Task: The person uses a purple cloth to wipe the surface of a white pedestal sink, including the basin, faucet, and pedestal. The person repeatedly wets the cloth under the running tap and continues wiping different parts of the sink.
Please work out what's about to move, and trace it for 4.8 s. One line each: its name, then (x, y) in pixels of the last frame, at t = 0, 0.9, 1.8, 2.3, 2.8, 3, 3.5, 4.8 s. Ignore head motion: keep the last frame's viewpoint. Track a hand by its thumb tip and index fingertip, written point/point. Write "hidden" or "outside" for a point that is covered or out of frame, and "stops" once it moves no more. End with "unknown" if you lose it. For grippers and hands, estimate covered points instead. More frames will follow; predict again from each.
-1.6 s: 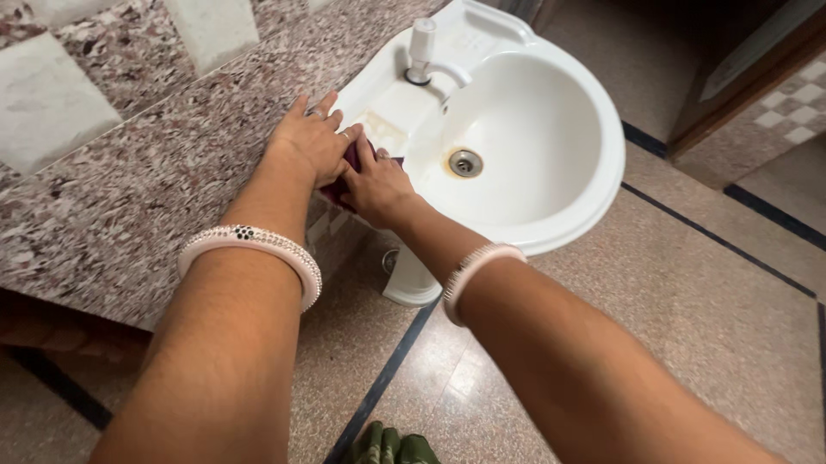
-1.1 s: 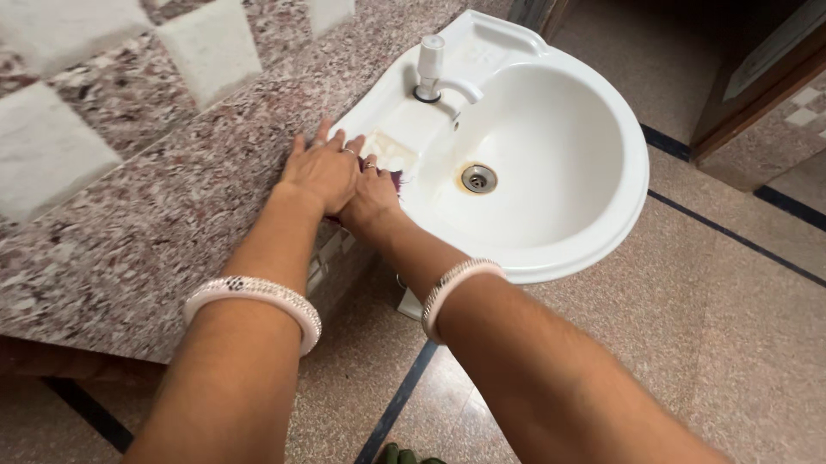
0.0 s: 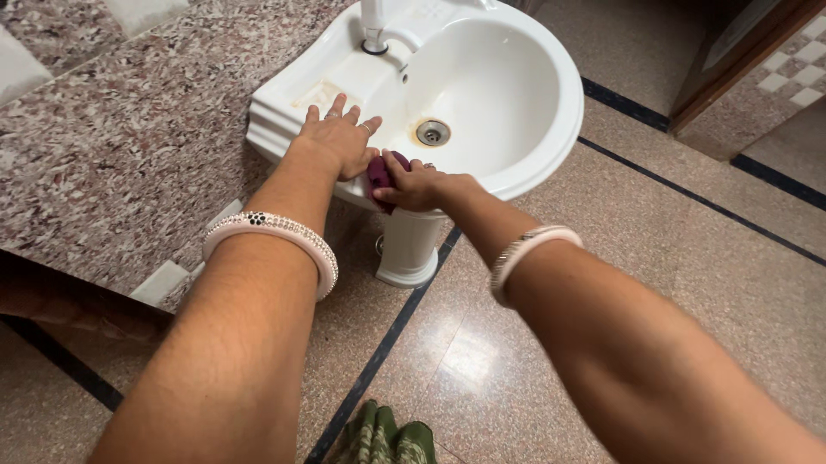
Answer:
purple cloth: (385, 178) (455, 186) (431, 188) (458, 181) (486, 169) (481, 163) (474, 174) (530, 80)
left hand: (373, 156)/(377, 118) (450, 169)/(455, 140) (441, 148)/(441, 111) (451, 133)/(445, 102) (457, 145)/(444, 117) (459, 144)/(446, 118) (464, 135)/(451, 115) (499, 111)/(484, 88)
right hand: (372, 195)/(382, 148) (439, 206)/(450, 174) (420, 200)/(414, 185) (444, 190)/(455, 193) (493, 186)/(477, 166) (488, 184)/(479, 160) (461, 188)/(454, 175) (500, 110)/(489, 94)

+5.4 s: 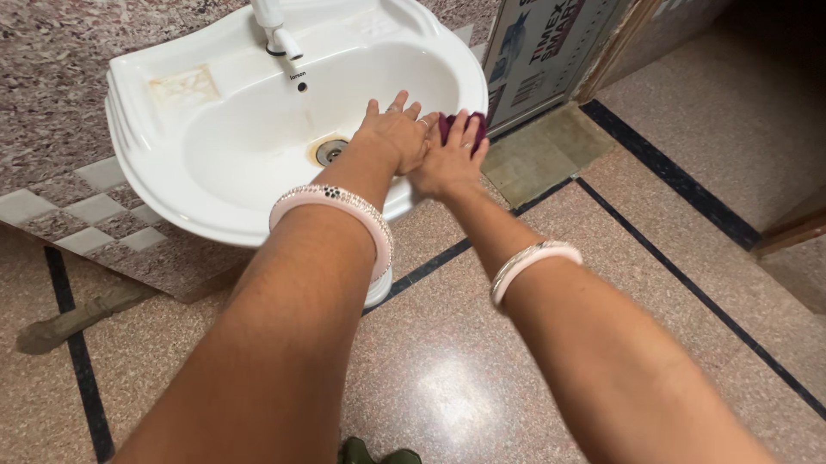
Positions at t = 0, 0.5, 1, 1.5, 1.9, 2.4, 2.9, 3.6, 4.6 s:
purple cloth: (462, 131) (462, 138) (456, 144) (470, 81) (458, 72) (459, 45) (443, 57) (419, 29) (412, 19)
left hand: (429, 144)/(437, 111) (390, 155)/(412, 123) (414, 151)/(430, 120) (447, 105)/(452, 81) (446, 93)/(448, 58) (439, 69)/(443, 34) (435, 63)/(433, 17) (405, 28)/outside (409, 17)/outside
right hand: (406, 169)/(437, 115) (411, 148)/(456, 113) (381, 175)/(449, 125) (442, 100)/(471, 64) (440, 99)/(463, 62) (437, 69)/(448, 32) (435, 77)/(437, 32) outside (409, 24)/outside

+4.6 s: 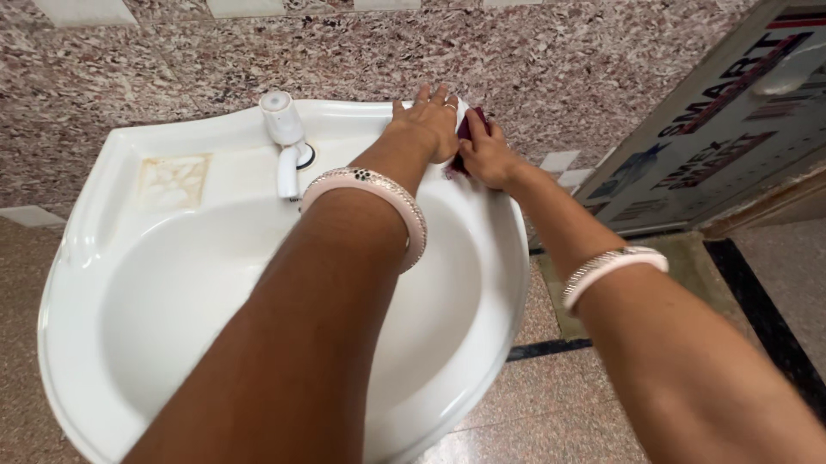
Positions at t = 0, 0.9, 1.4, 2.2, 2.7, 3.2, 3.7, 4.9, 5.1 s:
purple cloth: (470, 137) (503, 179) (523, 204) (503, 186) (548, 217) (502, 166) (504, 245) (444, 316) (426, 343)
left hand: (454, 145)/(452, 98) (481, 148)/(488, 126) (490, 164)/(489, 126) (486, 193)/(499, 141) (469, 193)/(491, 141) (477, 205)/(489, 144) (456, 273)/(471, 239) (420, 315)/(448, 272) (398, 327)/(421, 283)
right hand: (462, 143)/(471, 110) (473, 139)/(466, 132) (491, 170)/(503, 190) (490, 197)/(520, 169) (540, 186)/(528, 164) (492, 198)/(488, 174) (469, 253)/(478, 243) (449, 316)/(438, 292) (416, 330)/(422, 314)

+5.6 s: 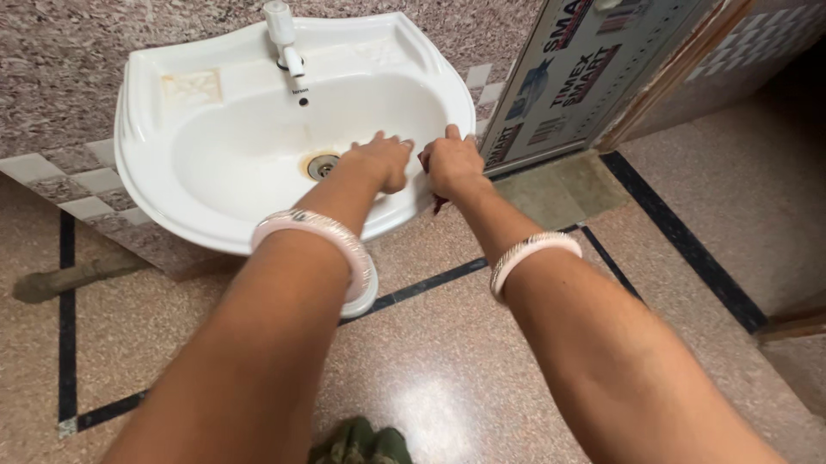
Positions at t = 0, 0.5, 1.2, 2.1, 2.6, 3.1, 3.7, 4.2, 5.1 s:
purple cloth: (434, 180) (382, 236) (321, 260) (346, 187) (357, 129) (363, 113) (367, 65) (371, 51) (374, 20)
left hand: (398, 176)/(412, 141) (365, 184)/(375, 147) (320, 205)/(340, 169) (265, 174)/(289, 124) (315, 134)/(333, 89) (338, 116)/(345, 96) (318, 31)/(326, 32) (323, 17)/(330, 12) (337, 6)/outside
right hand: (433, 174)/(424, 170) (372, 217)/(379, 201) (311, 247)/(325, 223) (357, 166)/(365, 152) (369, 104)/(372, 102) (376, 90)/(368, 92) (365, 32)/(373, 36) (364, 7)/(380, 16) outside

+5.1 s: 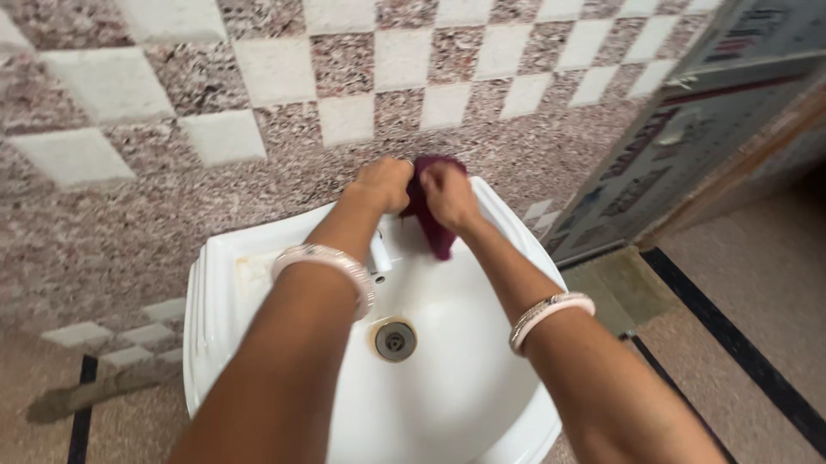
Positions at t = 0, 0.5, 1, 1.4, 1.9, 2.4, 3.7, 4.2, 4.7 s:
purple cloth: (431, 202) (456, 214) (416, 207) (429, 239) (407, 239) (391, 248) (419, 255) (423, 256) (413, 256)
left hand: (398, 198)/(403, 183) (390, 208)/(396, 198) (399, 232)/(391, 209) (389, 217)/(398, 202) (393, 219)/(388, 192) (346, 255)/(343, 251) (343, 281)/(382, 262) (335, 284)/(364, 269) (334, 284)/(368, 266)
right hand: (426, 177)/(427, 178) (456, 235)/(451, 216) (412, 244)/(393, 226) (425, 227)/(430, 212) (400, 258)/(394, 246) (385, 263)/(392, 247) (406, 261)/(421, 258) (411, 267)/(424, 263) (399, 259)/(415, 261)

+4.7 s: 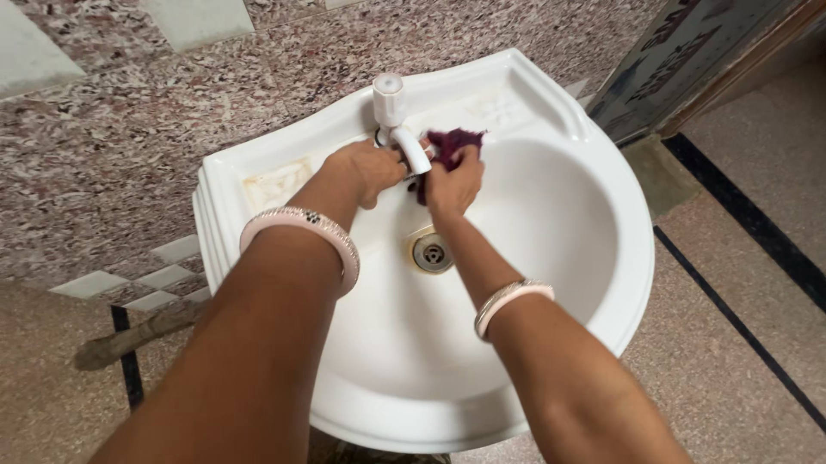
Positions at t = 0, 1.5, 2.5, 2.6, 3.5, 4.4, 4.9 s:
purple cloth: (448, 153) (453, 151) (482, 147) (480, 148) (540, 152) (538, 156) (534, 160)
left hand: (364, 197)/(397, 173) (369, 186)/(399, 169) (408, 196)/(447, 171) (430, 195)/(461, 167) (466, 203)/(499, 126) (497, 190)/(502, 109) (486, 188)/(515, 106)
right hand: (432, 160)/(451, 159) (448, 159)/(464, 151) (488, 171)/(492, 142) (481, 169)/(488, 142) (522, 172)/(519, 145) (508, 172)/(507, 148) (525, 176)/(523, 150)

